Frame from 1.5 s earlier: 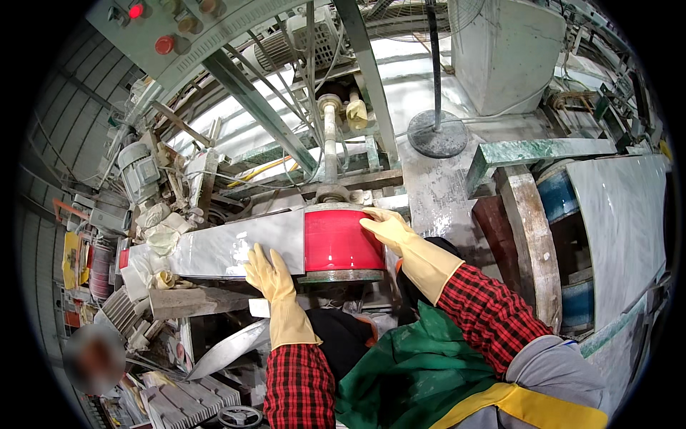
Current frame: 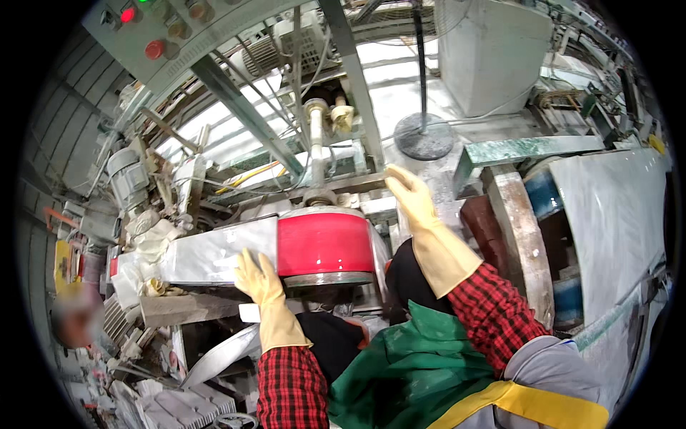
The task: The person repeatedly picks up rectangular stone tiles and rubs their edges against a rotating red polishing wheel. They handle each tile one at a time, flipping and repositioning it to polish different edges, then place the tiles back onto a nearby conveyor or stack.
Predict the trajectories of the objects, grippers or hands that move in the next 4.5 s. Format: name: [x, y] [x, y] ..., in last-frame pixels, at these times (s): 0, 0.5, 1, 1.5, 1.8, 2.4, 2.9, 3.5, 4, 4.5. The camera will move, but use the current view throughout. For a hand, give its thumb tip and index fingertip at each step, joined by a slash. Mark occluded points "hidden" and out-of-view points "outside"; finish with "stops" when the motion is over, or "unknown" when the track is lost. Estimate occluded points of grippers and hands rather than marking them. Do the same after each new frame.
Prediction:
white-grey rectangular marble tile: [217, 255] [217, 249] [208, 253] [205, 250] [204, 253] [199, 255] [201, 254] [202, 252] [199, 254] hidden
white-grey rectangular marble tile: [591, 233] [590, 232] [610, 212] [612, 209] [611, 207] [608, 205] stops
left hand: [263, 256]/[245, 250] [253, 251]/[241, 246] [248, 255]/[237, 250] stops
right hand: [390, 182]/[391, 168] [572, 236]/[586, 213] [618, 214]/[626, 208] [621, 215]/[632, 216] [620, 215]/[632, 216] [621, 213]/[630, 217] [620, 213]/[631, 216] [619, 211]/[626, 216] [620, 208]/[630, 216] [627, 203]/[628, 217]

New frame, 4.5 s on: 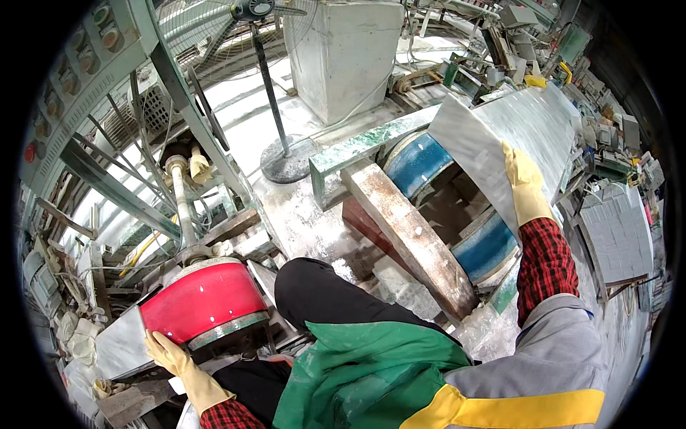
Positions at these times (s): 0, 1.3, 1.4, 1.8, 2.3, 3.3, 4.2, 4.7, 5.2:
white-grey rectangular marble tile: [480, 159] [391, 179] [319, 183] [171, 288] [168, 301] [186, 299] [180, 310] [169, 319] [167, 320]
right hand: [506, 146]/[512, 158] [428, 197]/[424, 183] [371, 198]/[364, 182] [192, 283]/[177, 282] [222, 205]/[230, 195] [248, 229]/[247, 224] [240, 251]/[237, 245] [226, 267]/[242, 244] [219, 239]/[230, 221]

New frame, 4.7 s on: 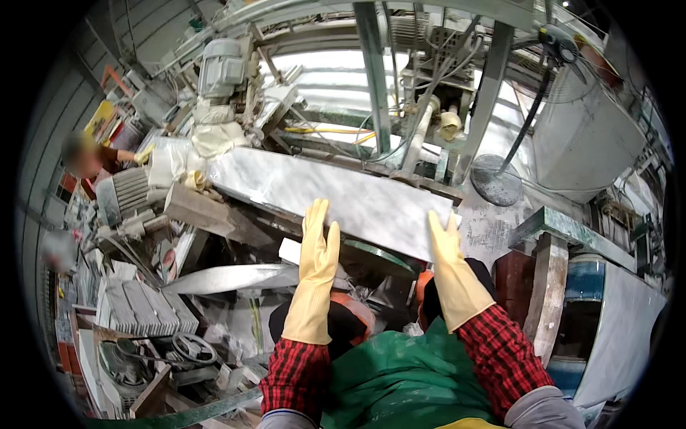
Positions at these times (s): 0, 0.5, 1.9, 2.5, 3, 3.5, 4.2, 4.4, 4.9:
white-grey rectangular marble tile: [345, 202] [341, 200] [320, 197] [315, 195] [308, 190] [305, 188] [306, 184] [302, 183] [299, 182]
left hand: [333, 227]/[324, 205] [333, 218]/[322, 197] [310, 199]/[300, 189] [308, 199]/[298, 191] [309, 201]/[302, 190] [309, 201]/[302, 190] [325, 199]/[321, 187] stops
right hand: [429, 215]/[448, 210] [448, 192]/[458, 187] [444, 156]/[428, 155] [436, 177]/[421, 178] [435, 184]/[423, 181] [435, 188]/[423, 184] [439, 192]/[425, 191] stops

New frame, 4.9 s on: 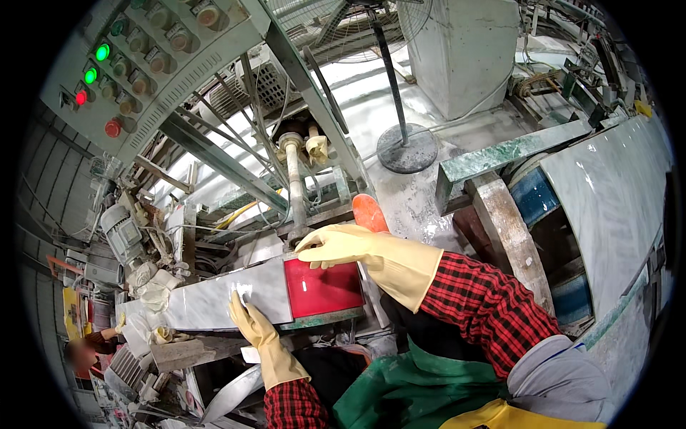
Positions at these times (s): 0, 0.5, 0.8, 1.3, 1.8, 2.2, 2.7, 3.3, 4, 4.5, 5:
white-grey rectangular marble tile: [221, 301] [218, 302] [216, 303] [215, 303] [213, 303] [211, 304] [209, 303] [208, 303] stops

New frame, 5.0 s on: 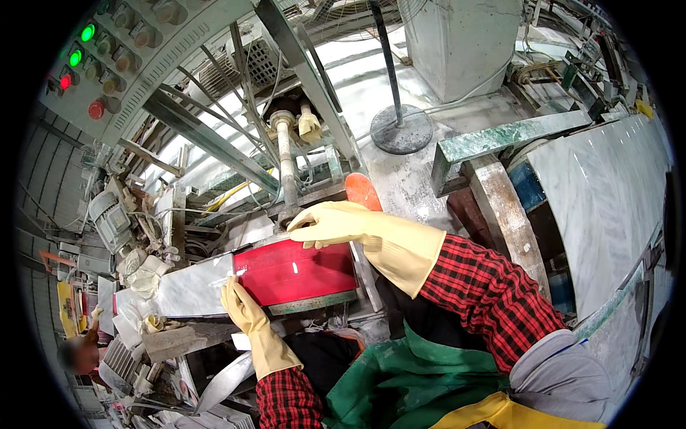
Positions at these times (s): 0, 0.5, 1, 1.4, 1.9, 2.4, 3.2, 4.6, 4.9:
white-grey rectangular marble tile: [191, 291] [186, 293] [190, 287] [188, 289] [184, 298] [157, 313] stops
white-grey rectangular marble tile: [581, 224] [581, 224] [578, 228] [604, 203] [594, 202] [281, 313] [176, 359] [196, 336] [196, 339]
left hand: [238, 285]/[238, 277] [239, 283]/[240, 277] [236, 282]/[237, 274] [236, 282]/[238, 274] [234, 285]/[236, 274] [326, 264]/[330, 238] [207, 327]/[207, 301] [257, 311]/[274, 300] [228, 322]/[235, 308]
right hand: [293, 237]/[293, 231] [312, 193]/[304, 182] [562, 233]/[574, 202] [607, 209]/[609, 197] [600, 219]/[606, 213] [459, 190]/[442, 176] [298, 211]/[300, 206] [352, 218]/[355, 213] [349, 224]/[357, 217]

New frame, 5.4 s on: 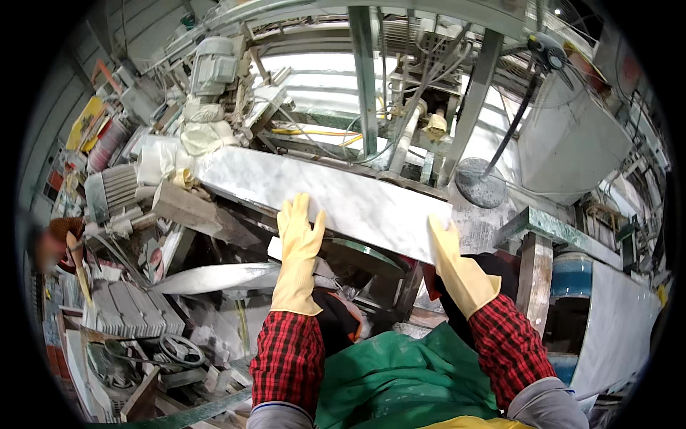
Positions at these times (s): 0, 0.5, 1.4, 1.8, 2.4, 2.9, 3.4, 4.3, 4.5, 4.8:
white-grey rectangular marble tile: [337, 201] [338, 196] [333, 196] [329, 195] [311, 199] [318, 199] [317, 196] [304, 195] [301, 193] hidden
left hand: [322, 216]/[305, 197] [312, 212]/[299, 197] [294, 201]/[286, 192] stops
right hand: [432, 214]/[437, 213] [410, 184]/[427, 161] [389, 216]/[375, 200] [390, 220]/[376, 205] [416, 190]/[408, 174] [479, 155]/[465, 152] [465, 152]/[450, 150] [409, 170]/[395, 166] [406, 172]/[393, 166] [403, 174]/[392, 168]

